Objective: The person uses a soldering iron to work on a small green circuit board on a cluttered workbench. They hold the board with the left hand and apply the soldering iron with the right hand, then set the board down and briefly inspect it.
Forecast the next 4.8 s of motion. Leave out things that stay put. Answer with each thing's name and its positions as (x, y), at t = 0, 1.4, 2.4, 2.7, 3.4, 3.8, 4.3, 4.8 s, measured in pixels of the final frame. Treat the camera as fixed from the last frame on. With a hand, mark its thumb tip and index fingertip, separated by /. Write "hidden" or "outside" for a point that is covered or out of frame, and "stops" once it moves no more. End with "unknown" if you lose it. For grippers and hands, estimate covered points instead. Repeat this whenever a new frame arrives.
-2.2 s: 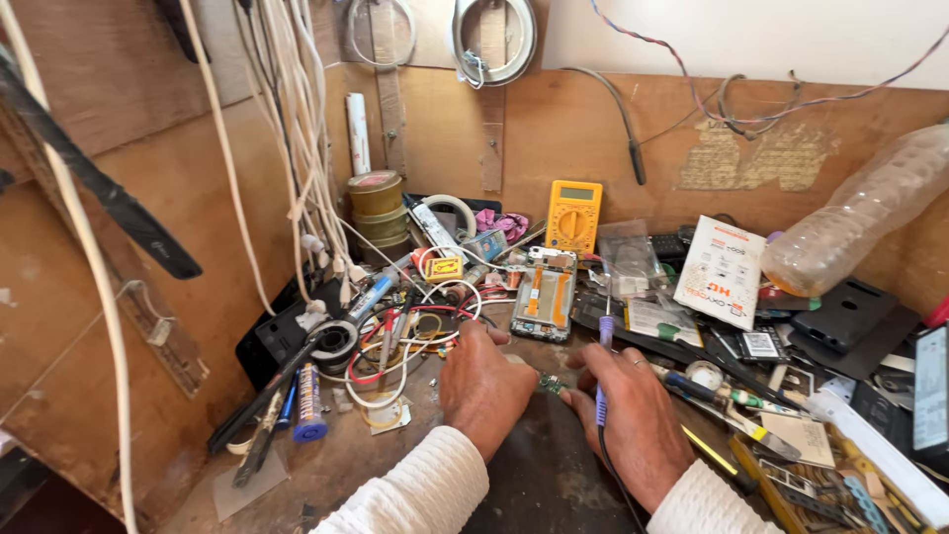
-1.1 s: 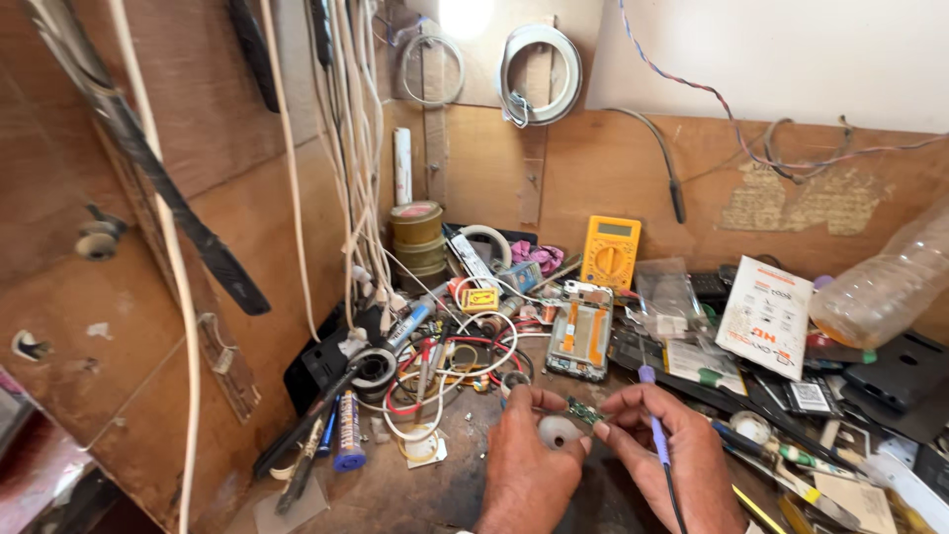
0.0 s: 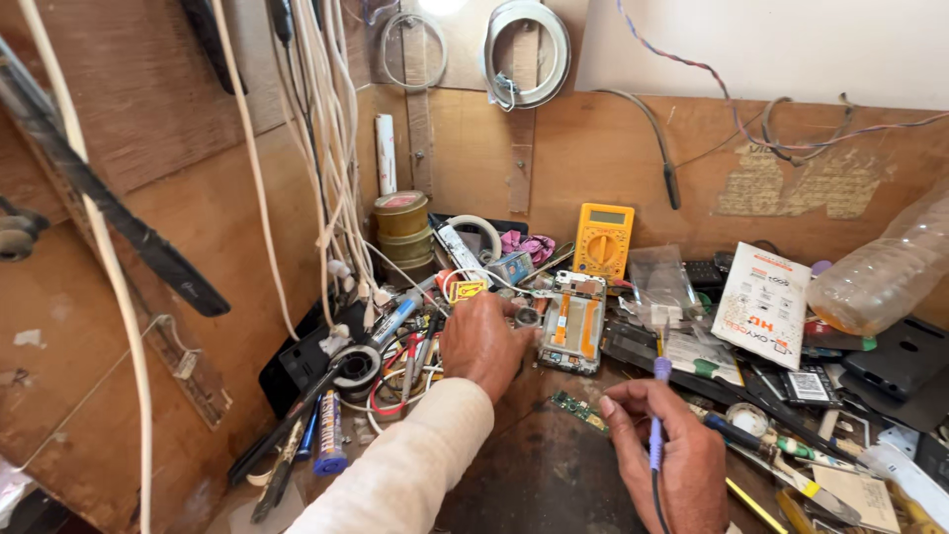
purple soldering iron: (658, 405) (657, 412) (683, 411) (681, 415) (674, 417) (652, 421) (651, 419) (676, 423)
small green circuit board: (581, 411) (575, 404) (598, 417) stops
small white round spool: hidden (548, 415) (564, 431) (567, 433) hidden hidden hidden hidden
left hand: (537, 334)/(514, 314) (578, 425)/(564, 381) (566, 404)/(530, 374) (564, 402)/(531, 380) (565, 399)/(525, 384) (564, 401)/(542, 391) (568, 393)/(520, 373) (573, 396)/(519, 377)
right hand: (605, 401)/(615, 398) (597, 424)/(604, 403) (624, 403)/(634, 390) (623, 410)/(635, 395) (646, 390)/(632, 379) (627, 423)/(618, 403) (623, 424)/(616, 403) (651, 386)/(634, 362)

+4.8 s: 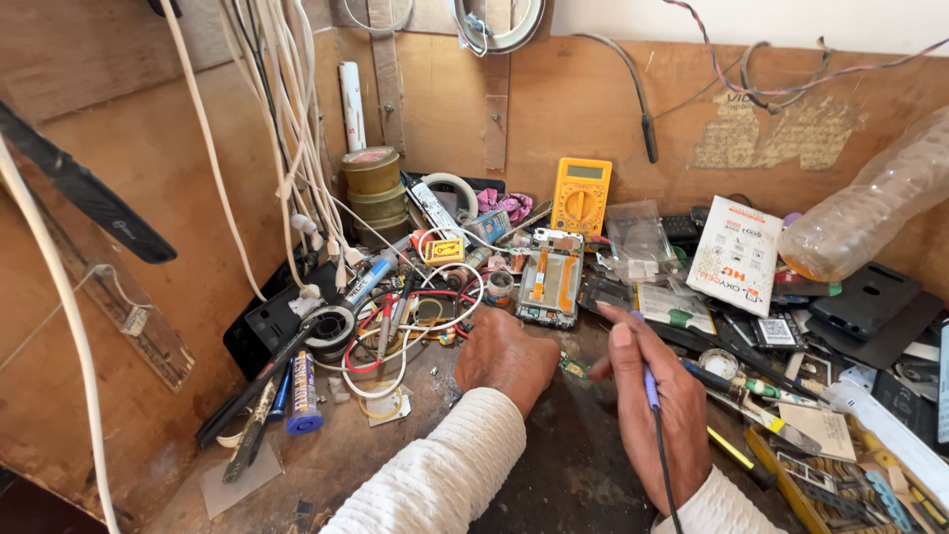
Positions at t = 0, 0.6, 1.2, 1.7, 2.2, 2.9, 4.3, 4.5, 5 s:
purple soldering iron: (647, 366) (655, 385) (655, 389) (655, 393) (658, 391) (651, 400) (665, 395) (662, 395) (655, 397)
right hand: (623, 332)/(607, 311) (622, 379)/(626, 369) (622, 385)/(621, 374) (619, 387)/(622, 379) (624, 385)/(626, 380) (614, 391)/(619, 385) (629, 383)/(632, 378) (627, 384)/(630, 379) (622, 389)/(623, 381)

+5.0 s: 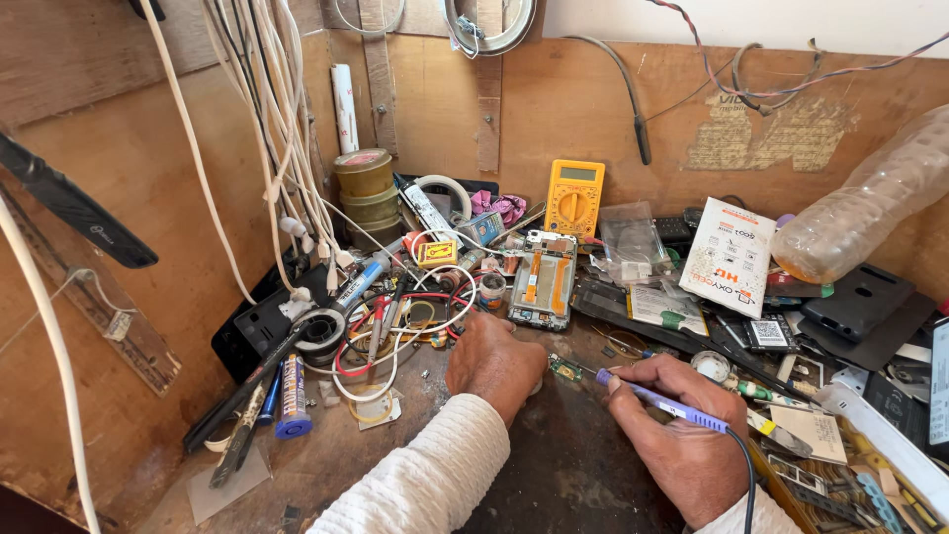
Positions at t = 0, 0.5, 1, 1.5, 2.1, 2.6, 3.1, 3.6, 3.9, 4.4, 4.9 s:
purple soldering iron: (648, 396) (645, 395) (641, 397) (640, 398) (640, 397) (656, 392) (649, 376) (665, 383) (622, 379) (619, 389) (615, 389)
small white round spool: hidden hidden hidden hidden (535, 381) (531, 383) (519, 368) (520, 360) (508, 351) (518, 350) hidden
left hand: (533, 356)/(506, 332) (536, 348)/(496, 338) (539, 348)/(495, 337) (538, 351)/(497, 337) (537, 348)/(509, 339) (538, 356)/(512, 336) (540, 349)/(503, 319) (546, 364)/(517, 325) (535, 358)/(490, 321) (526, 361)/(493, 328) (526, 358)/(491, 328)
right hand: (615, 388)/(616, 380) (612, 389)/(613, 379) (606, 387)/(609, 379) (602, 391)/(606, 385) (604, 389)/(608, 387) (620, 383)/(621, 372) (622, 366)/(620, 342) (632, 358)/(618, 331) (600, 371)/(594, 353) (584, 393)/(584, 363) (573, 397)/(579, 364)

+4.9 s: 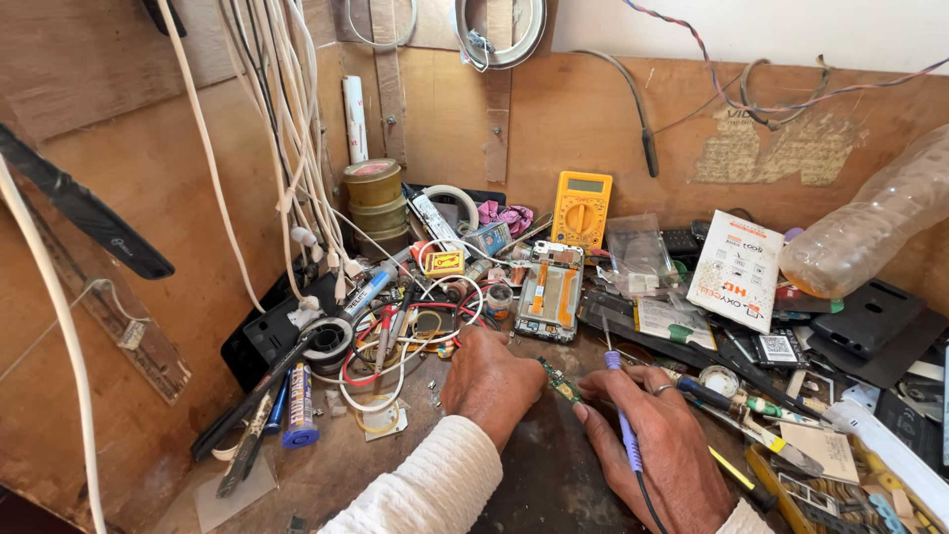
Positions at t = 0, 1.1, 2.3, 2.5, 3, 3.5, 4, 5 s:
purple soldering iron: (621, 408) (650, 399) (647, 416) (647, 416) (646, 417) (644, 417) (643, 418) (658, 406)
left hand: (531, 374)/(496, 343) (533, 369)/(487, 345) (535, 367)/(486, 346) (537, 371)/(484, 344) (536, 378)/(500, 358) (537, 375)/(510, 359) (539, 373)/(529, 364) (534, 373)/(506, 345)
right hand: (579, 415)/(586, 382) (629, 385)/(629, 345) (611, 408)/(615, 401) (612, 407)/(616, 403) (612, 410)/(616, 407) (613, 410)/(617, 407) (609, 410)/(613, 404) (626, 396)/(623, 380)

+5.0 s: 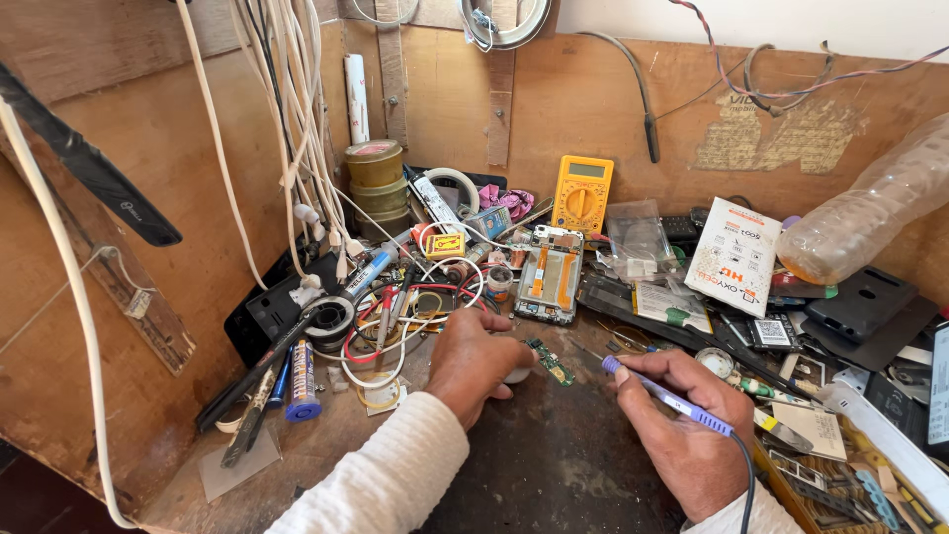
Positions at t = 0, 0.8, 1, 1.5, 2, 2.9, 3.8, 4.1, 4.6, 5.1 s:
purple soldering iron: (654, 389) (614, 360) (624, 363) (628, 371) (630, 368) (623, 367) (617, 363) stops
small white round spool: (516, 372) (508, 357) (511, 362) (518, 365) hidden hidden (511, 349) (514, 347) hidden hidden
left hand: (533, 357)/(505, 330) (530, 369)/(495, 330) (534, 377)/(500, 337) (541, 377)/(504, 336) (541, 370)/(504, 337) (533, 362)/(498, 334) (535, 363)/(498, 329) (530, 360)/(495, 327) stops
right hand: (622, 379)/(620, 364) (578, 372)/(587, 349) (587, 375)/(596, 351) (588, 382)/(599, 358) (588, 380)/(601, 355) (578, 376)/(593, 352) (582, 374)/(593, 352) (577, 376)/(593, 356) stops

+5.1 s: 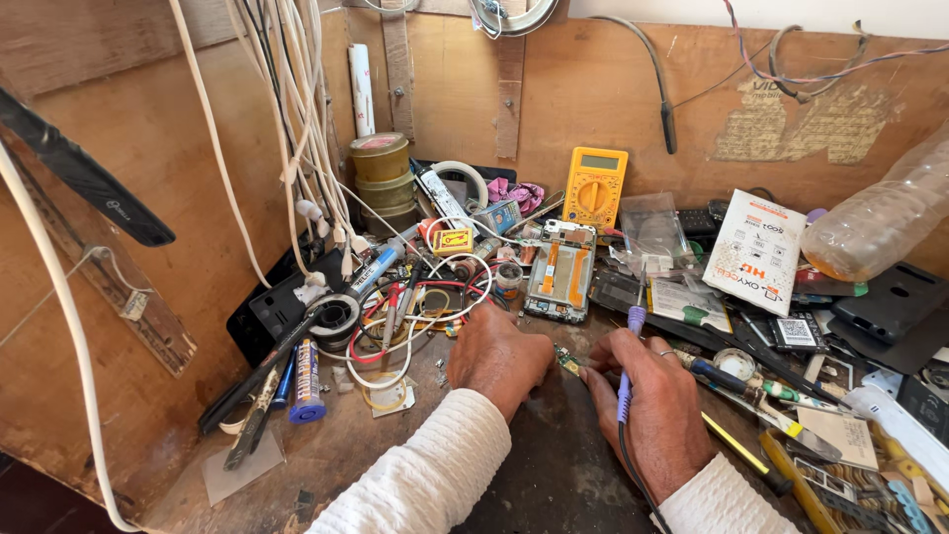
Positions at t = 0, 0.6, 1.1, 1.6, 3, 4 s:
purple soldering iron: (629, 366) (630, 366) (680, 373) (663, 384) (661, 392) (663, 394)
left hand: (536, 358)/(515, 342) (535, 347)/(504, 324) (540, 346)/(506, 330) (541, 347)/(512, 338) (544, 347)/(506, 330) (541, 345)/(534, 354)
right hand: (586, 377)/(602, 359) (588, 367)/(603, 356) (656, 334)/(641, 300) (630, 379)/(633, 356) (626, 387)/(627, 372) (631, 386)/(628, 375)

